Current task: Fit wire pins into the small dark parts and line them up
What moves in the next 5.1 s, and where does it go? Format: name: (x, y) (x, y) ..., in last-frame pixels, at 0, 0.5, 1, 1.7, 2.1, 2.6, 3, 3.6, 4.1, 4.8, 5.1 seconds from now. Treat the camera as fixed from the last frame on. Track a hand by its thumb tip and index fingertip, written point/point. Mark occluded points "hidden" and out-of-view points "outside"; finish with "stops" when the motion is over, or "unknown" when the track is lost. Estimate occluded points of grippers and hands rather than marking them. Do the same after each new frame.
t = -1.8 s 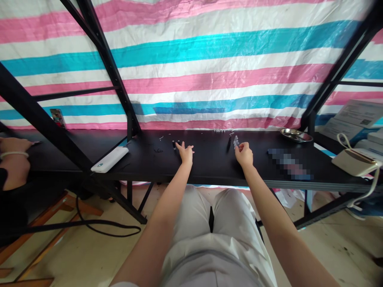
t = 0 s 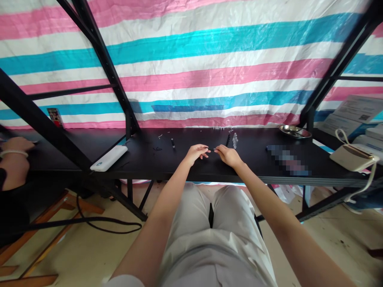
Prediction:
small dark cylindrical part: (206, 149) (206, 149) (205, 149) (212, 152) (214, 153) (228, 144) (229, 143) (228, 143) hidden hidden hidden
left hand: (209, 149)/(208, 148) (208, 149)/(207, 148) (207, 149)/(205, 148) (212, 155)/(212, 151) (209, 153)/(212, 152) (208, 152)/(209, 151) (208, 153)/(209, 152) (207, 153)/(209, 152) (208, 153)/(209, 152) (198, 146)/(193, 138) (184, 143)/(166, 143)
right hand: (216, 151)/(215, 151) (217, 152)/(215, 148) (218, 152)/(217, 151) (215, 155)/(213, 153) (216, 154)/(214, 153) (228, 148)/(228, 149) (227, 148)/(228, 148) (228, 152)/(229, 152) (233, 150)/(236, 151) (235, 142)/(241, 141) (237, 143)/(238, 143)

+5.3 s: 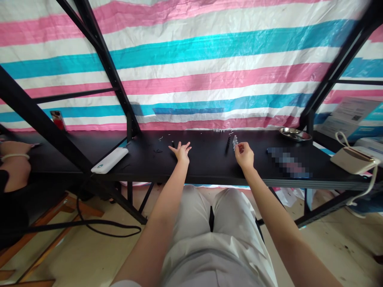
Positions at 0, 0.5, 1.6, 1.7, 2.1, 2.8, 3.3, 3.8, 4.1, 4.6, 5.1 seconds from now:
small dark cylindrical part: (174, 145) (180, 145) (208, 151) (208, 151) (210, 152) (213, 155) (215, 156) (218, 153) (226, 149) stops
small silvery pin piece: hidden (236, 144) (215, 152) (215, 153) (216, 153) hidden hidden hidden hidden hidden hidden
left hand: (185, 145)/(168, 145) (184, 141)/(184, 143) (210, 152)/(210, 151) (210, 153)/(210, 152) (210, 153)/(211, 152) stops
right hand: (236, 147)/(237, 146) (235, 147)/(236, 147) (218, 156)/(217, 154) (218, 156)/(217, 153) (219, 157)/(217, 154) (218, 158)/(214, 154) (218, 159)/(216, 157) (219, 156)/(218, 155) (226, 152)/(226, 153) (227, 153)/(228, 153) (231, 155)/(233, 156)

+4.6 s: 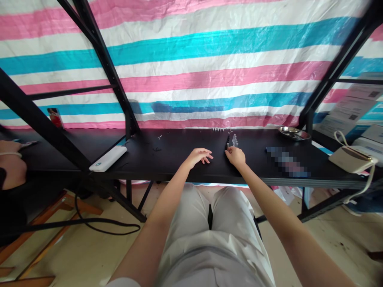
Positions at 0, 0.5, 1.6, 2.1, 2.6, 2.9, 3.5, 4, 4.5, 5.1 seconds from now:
left hand: (210, 154)/(211, 153) (210, 154)/(211, 153) (217, 160)/(220, 150) (224, 154)/(230, 143) (224, 155)/(230, 147) (224, 151)/(227, 150) (224, 152)/(225, 152) (220, 150)/(222, 151) (221, 154)/(225, 150) (220, 153)/(220, 150)
right hand: (226, 151)/(227, 152) (230, 153)/(232, 155) (233, 153)/(237, 154) (233, 153)/(236, 154) (234, 153)/(236, 154) (234, 153)/(236, 154) (232, 153)/(232, 153) (231, 153)/(232, 153) (227, 154)/(226, 153) (226, 154)/(227, 155)

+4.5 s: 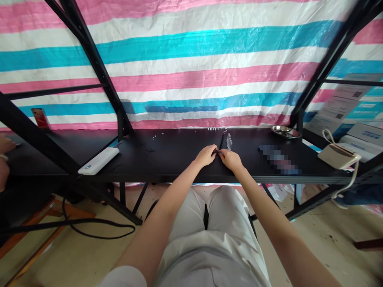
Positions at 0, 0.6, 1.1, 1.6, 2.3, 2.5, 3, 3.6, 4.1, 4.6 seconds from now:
small dark cylindrical part: (215, 151) (214, 150) (214, 151) (211, 147) (213, 148) (214, 149) (216, 153) (213, 150) (199, 144) (169, 145)
left hand: (215, 154)/(219, 150) (214, 153)/(214, 150) (216, 154)/(217, 154) (211, 149)/(213, 148) (213, 150)/(215, 149) (214, 151)/(216, 150) (215, 153)/(218, 153) (216, 153)/(216, 150) (202, 144)/(201, 146) (171, 147)/(170, 147)
right hand: (221, 154)/(220, 153) (220, 154)/(221, 155) (221, 155)/(221, 155) (221, 154)/(221, 154) (222, 153)/(222, 154) (222, 153)/(221, 152) (218, 155)/(218, 154) (218, 154)/(216, 153) (205, 149)/(203, 145) (206, 150)/(203, 146)

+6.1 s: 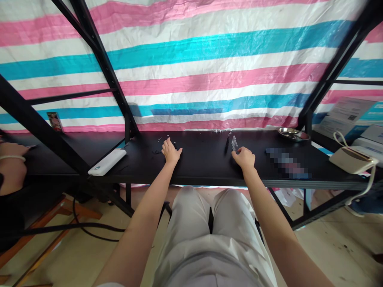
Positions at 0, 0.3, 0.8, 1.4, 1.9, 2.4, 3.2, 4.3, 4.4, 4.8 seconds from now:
small dark cylindrical part: hidden hidden hidden hidden (212, 147) (193, 145) (198, 147) (202, 149) stops
small silvery pin piece: hidden hidden hidden hidden (231, 146) (207, 146) (207, 148) (206, 148) hidden hidden
left hand: (180, 148)/(170, 138) (183, 146)/(176, 135) (207, 155)/(215, 148) (223, 152)/(226, 146) (212, 147)/(212, 147) (193, 146)/(195, 145) (198, 148)/(199, 148) (202, 152)/(207, 141) stops
right hand: (235, 152)/(238, 152) (234, 154)/(237, 153) (235, 153)/(236, 153) (235, 153)/(236, 154) (230, 152)/(231, 153) (209, 151)/(210, 151) (210, 153)/(210, 152) (207, 151)/(209, 151) stops

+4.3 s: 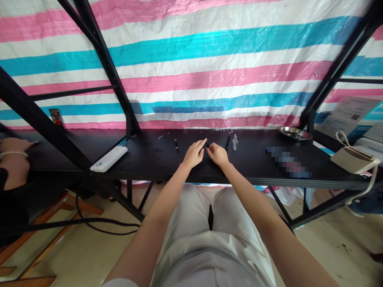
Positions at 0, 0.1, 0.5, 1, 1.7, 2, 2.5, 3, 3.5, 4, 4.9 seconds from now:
small dark cylindrical part: (203, 147) (204, 148) (204, 148) (199, 149) (183, 143) stops
small silvery pin piece: hidden hidden hidden hidden hidden hidden hidden hidden hidden (236, 137) (217, 143)
left hand: (203, 150)/(208, 139) (203, 150)/(209, 140) (203, 150)/(208, 140) (204, 149)/(202, 150) (185, 145)/(183, 146) (183, 146)/(182, 148) (183, 146)/(181, 148) (183, 146)/(181, 148) (200, 146)/(198, 149) (225, 149)/(229, 140) (209, 144)/(208, 143)
right hand: (208, 149)/(209, 149) (208, 149)/(209, 150) (208, 148)/(210, 149) (205, 151)/(207, 154) (204, 153)/(207, 157) (204, 153)/(207, 157) (207, 149)/(210, 155) (244, 140)/(244, 138) (239, 143)/(242, 142) (239, 141)/(238, 142) (219, 144)/(217, 143)

